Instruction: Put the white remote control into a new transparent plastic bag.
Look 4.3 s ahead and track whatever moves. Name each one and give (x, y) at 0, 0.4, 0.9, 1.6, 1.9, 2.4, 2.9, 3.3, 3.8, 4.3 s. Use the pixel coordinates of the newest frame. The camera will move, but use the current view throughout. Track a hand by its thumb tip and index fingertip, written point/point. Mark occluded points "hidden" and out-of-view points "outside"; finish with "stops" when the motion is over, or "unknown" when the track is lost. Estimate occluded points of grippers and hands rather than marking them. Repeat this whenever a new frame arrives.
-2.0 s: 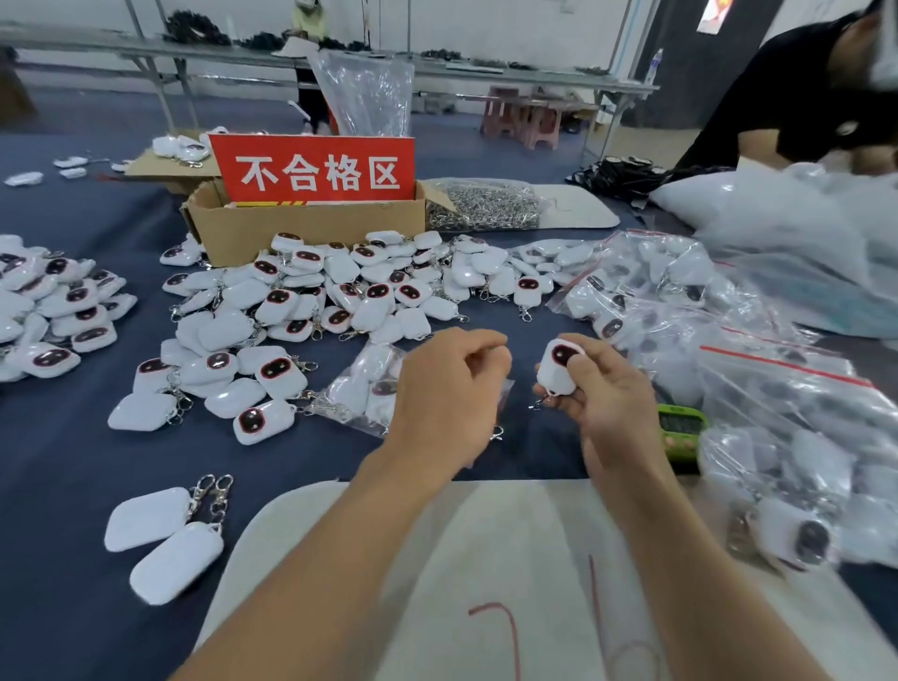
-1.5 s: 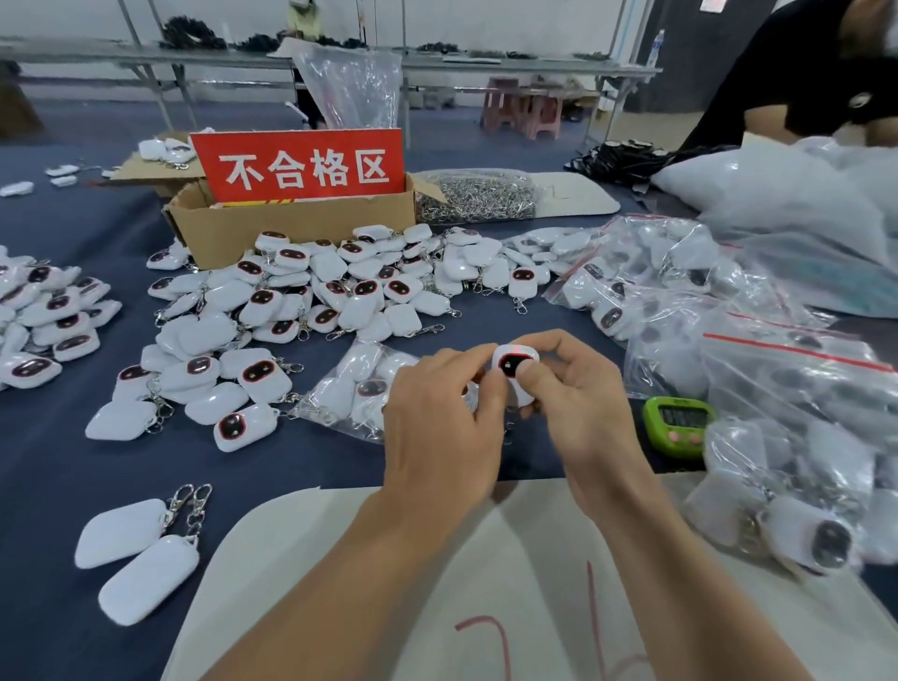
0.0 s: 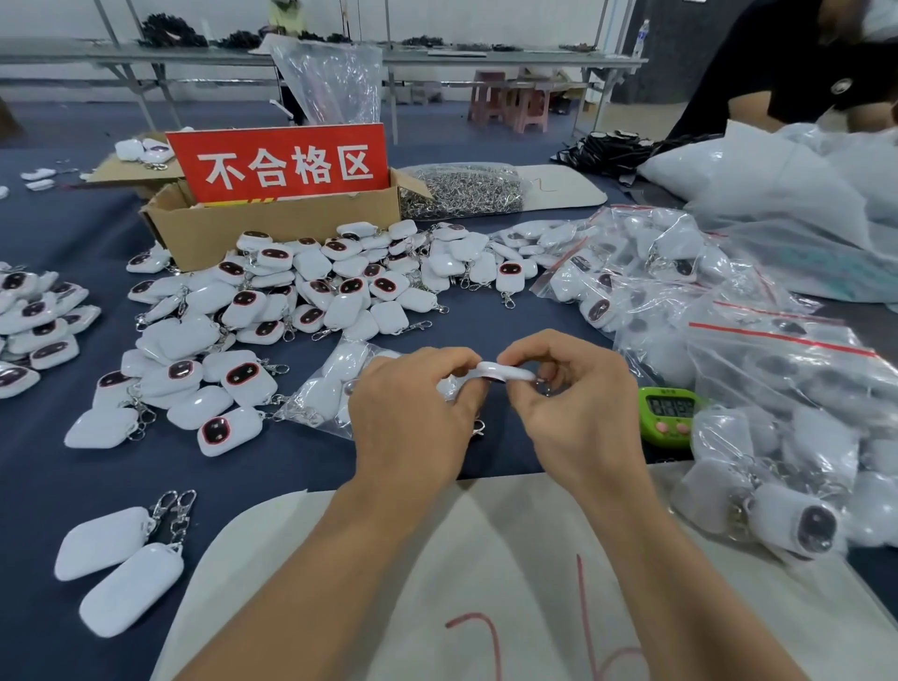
white key fob remote: (502, 372) (507, 360) (493, 351) (483, 396) hidden hidden hidden hidden hidden hidden
white key fob remote: (509, 275) (509, 275) (509, 275) (509, 275) (509, 275) (509, 275) (493, 287) (509, 343) (519, 353) (484, 361)
clear zip bag filled with remotes: (365, 389) (365, 389) (365, 389) (397, 394) (383, 389) (410, 402) (413, 402) (410, 403) (380, 394) (380, 394)
left hand: (481, 374)/(479, 364) (484, 394)/(499, 324) (489, 344)/(486, 372) (438, 380)/(423, 396) (434, 360)/(437, 377) (345, 337)/(370, 325) (341, 340)/(361, 328) (367, 340)/(384, 339) (481, 365)/(484, 333) (468, 353)/(492, 333)
right hand: (511, 380)/(500, 369) (508, 361)/(507, 340) (516, 345)/(510, 374) (510, 383)/(544, 415) (445, 383)/(443, 416) (527, 326)/(526, 293) (494, 300)/(492, 288) (517, 357)/(515, 317) (503, 381)/(499, 363) (489, 359)/(453, 354)

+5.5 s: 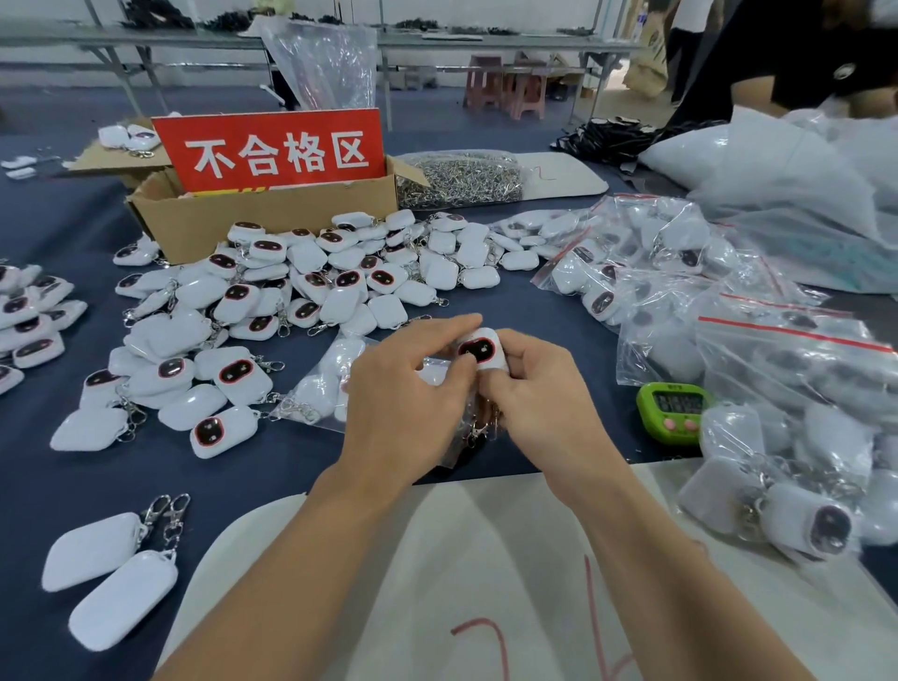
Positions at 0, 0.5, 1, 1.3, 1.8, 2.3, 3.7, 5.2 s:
white key fob remote: (483, 352) (484, 350) (475, 341) (513, 351) hidden hidden hidden hidden
white key fob remote: hidden hidden hidden hidden hidden hidden (516, 340) (481, 352)
left hand: (467, 354)/(478, 314) (456, 360)/(463, 347) (466, 326)/(476, 332) (482, 374)/(481, 345) (443, 338)/(469, 295) (458, 363)/(482, 357) (473, 376)/(458, 345) (484, 343)/(492, 343)
right hand: (481, 369)/(454, 352) (493, 356)/(485, 331) (498, 330)/(479, 347) (528, 336)/(531, 372) (456, 373)/(438, 408) (522, 342)/(503, 328) (538, 326)/(512, 337) (497, 365)/(475, 347)

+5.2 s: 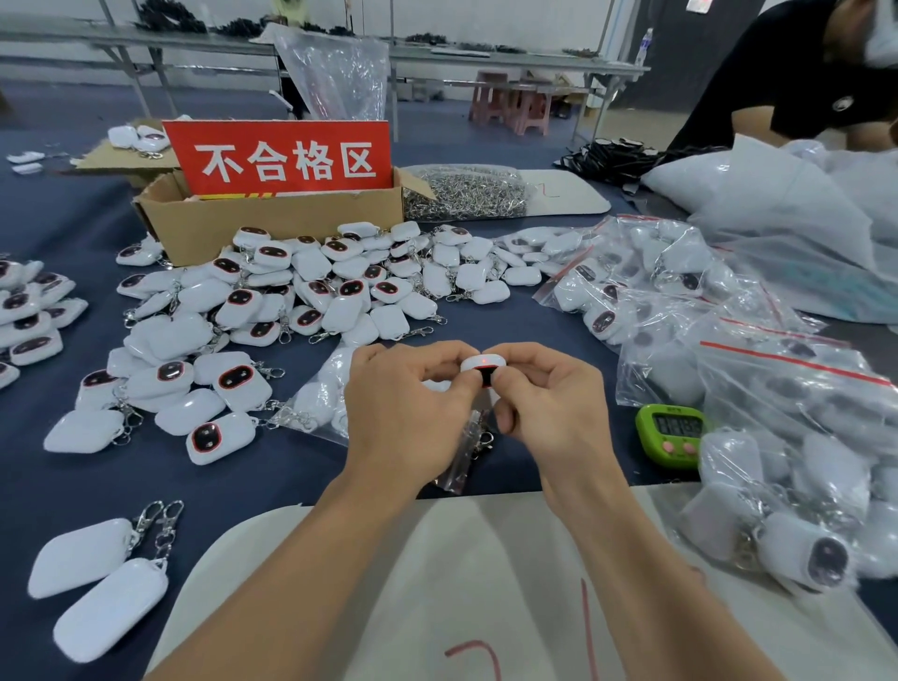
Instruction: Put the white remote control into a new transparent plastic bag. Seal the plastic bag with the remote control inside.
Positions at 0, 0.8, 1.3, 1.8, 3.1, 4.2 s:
clear zip bag filled with remotes: (386, 410) (386, 410) (386, 410) (386, 410) (461, 381) (426, 315)
left hand: (486, 359)/(494, 359) (476, 357)/(482, 338) (469, 361)/(473, 328) (482, 375)/(489, 320) (487, 328)/(483, 284) (398, 264)/(394, 247)
right hand: (498, 381)/(477, 362) (492, 380)/(479, 361) (508, 362)/(496, 336) (513, 361)/(494, 352) (494, 353)/(467, 345) (502, 289)/(500, 244)

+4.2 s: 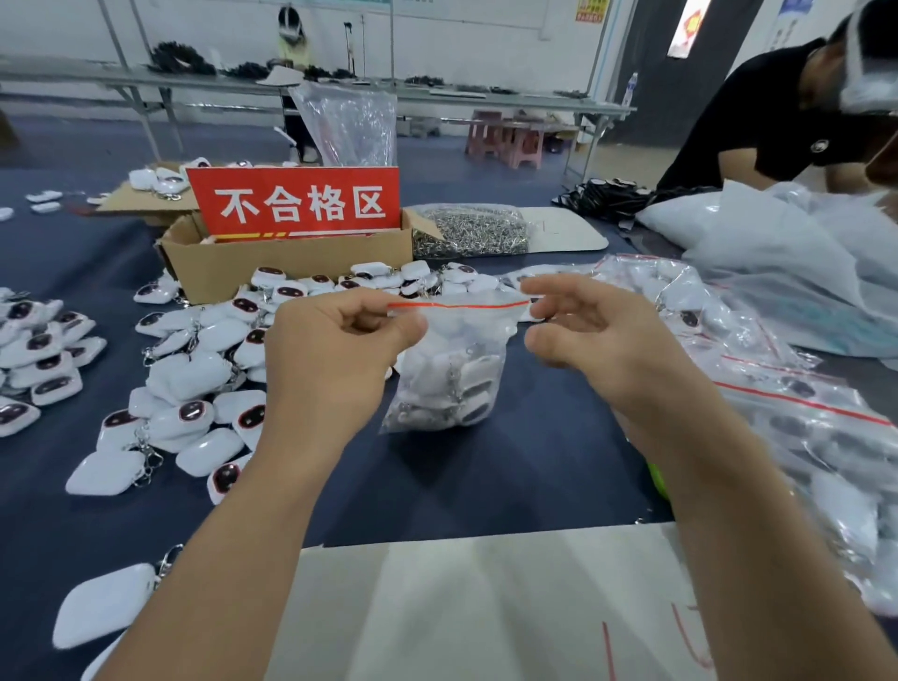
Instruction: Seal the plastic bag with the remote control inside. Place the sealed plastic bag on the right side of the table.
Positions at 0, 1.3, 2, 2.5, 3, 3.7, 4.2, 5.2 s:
clear zip bag filled with remotes: (449, 362) (460, 397) (463, 406) (461, 404) (464, 403) (464, 397) (607, 403) (816, 514)
left hand: (421, 312)/(419, 299) (425, 331)/(426, 328) (466, 344)/(462, 336) (455, 334)/(451, 341) (430, 313)/(452, 341) (388, 306)/(431, 337) (442, 292)/(489, 312) (578, 361)/(600, 353)
right hand: (520, 337)/(518, 295) (491, 329)/(494, 329) (464, 342)/(469, 344) (485, 338)/(481, 334) (509, 330)/(492, 337) (463, 412)/(448, 372) (605, 385)/(589, 393) (799, 431)/(750, 366)

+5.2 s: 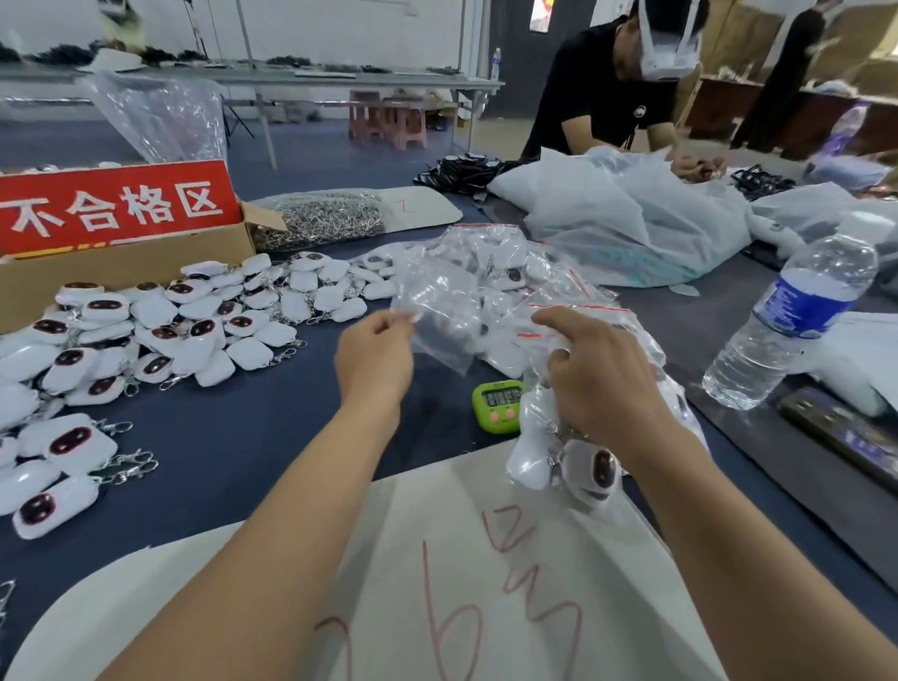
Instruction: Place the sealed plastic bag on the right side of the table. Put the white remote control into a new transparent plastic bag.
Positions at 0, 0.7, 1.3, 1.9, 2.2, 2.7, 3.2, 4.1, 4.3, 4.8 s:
clear zip bag filled with remotes: (582, 414) (563, 421) stops
empty clear zip bag: (441, 312) (281, 350) (286, 423) (243, 407) (262, 394) (158, 388) (115, 426) stops
white key fob remote: hidden hidden hidden hidden hidden hidden hidden (309, 359) (343, 385) (339, 406)
white key fob remote: hidden hidden hidden hidden hidden hidden hidden (270, 413) (272, 417) (283, 464)
left hand: (402, 327)/(420, 316) (233, 460)/(285, 407) (267, 408)/(275, 395) (232, 405)/(240, 402) (231, 397)/(202, 373) (109, 436)/(112, 349) (278, 440)/(280, 386) (286, 411)/(271, 410) (262, 388)/(260, 442) (278, 396)/(288, 396)
right hand: (570, 353)/(536, 307) (295, 351)/(279, 366) (306, 405)/(275, 402) (270, 401)/(278, 422) (312, 382)/(314, 404) (298, 387)/(308, 360) (280, 311)/(324, 266) (300, 369)/(297, 364) (342, 393)/(311, 382) (327, 417)/(293, 396)

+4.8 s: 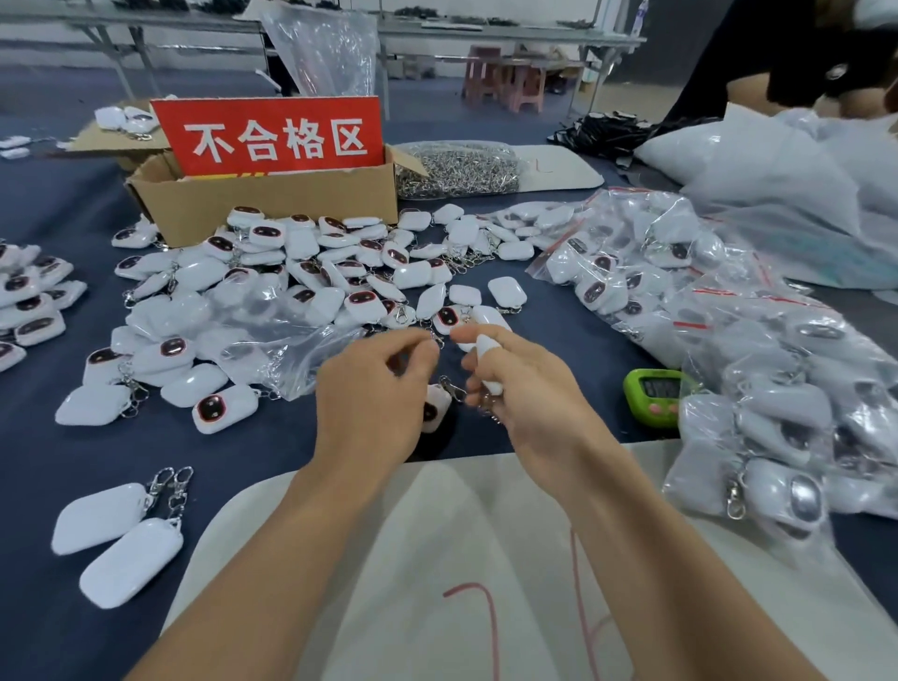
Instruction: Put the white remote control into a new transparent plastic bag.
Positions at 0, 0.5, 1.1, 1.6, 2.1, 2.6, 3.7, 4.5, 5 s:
white key fob remote: (488, 364) (455, 360) (455, 368) (439, 368) (451, 364) (458, 349) (458, 342) (470, 354) (473, 347)
left hand: (429, 342)/(438, 343) (438, 334)/(456, 340) (447, 354)/(464, 332) (437, 361)/(448, 339) (442, 362)/(452, 337) (455, 361)/(454, 329) (445, 369)/(441, 337) (468, 362)/(479, 336) (366, 367)/(362, 270)
right hand: (472, 373)/(445, 345) (461, 371)/(433, 334) (464, 372)/(447, 376) (447, 366)/(427, 371) (459, 390)/(438, 361) (464, 369)/(457, 348) (480, 362)/(464, 336) (485, 375)/(486, 350) (478, 353)/(482, 342)

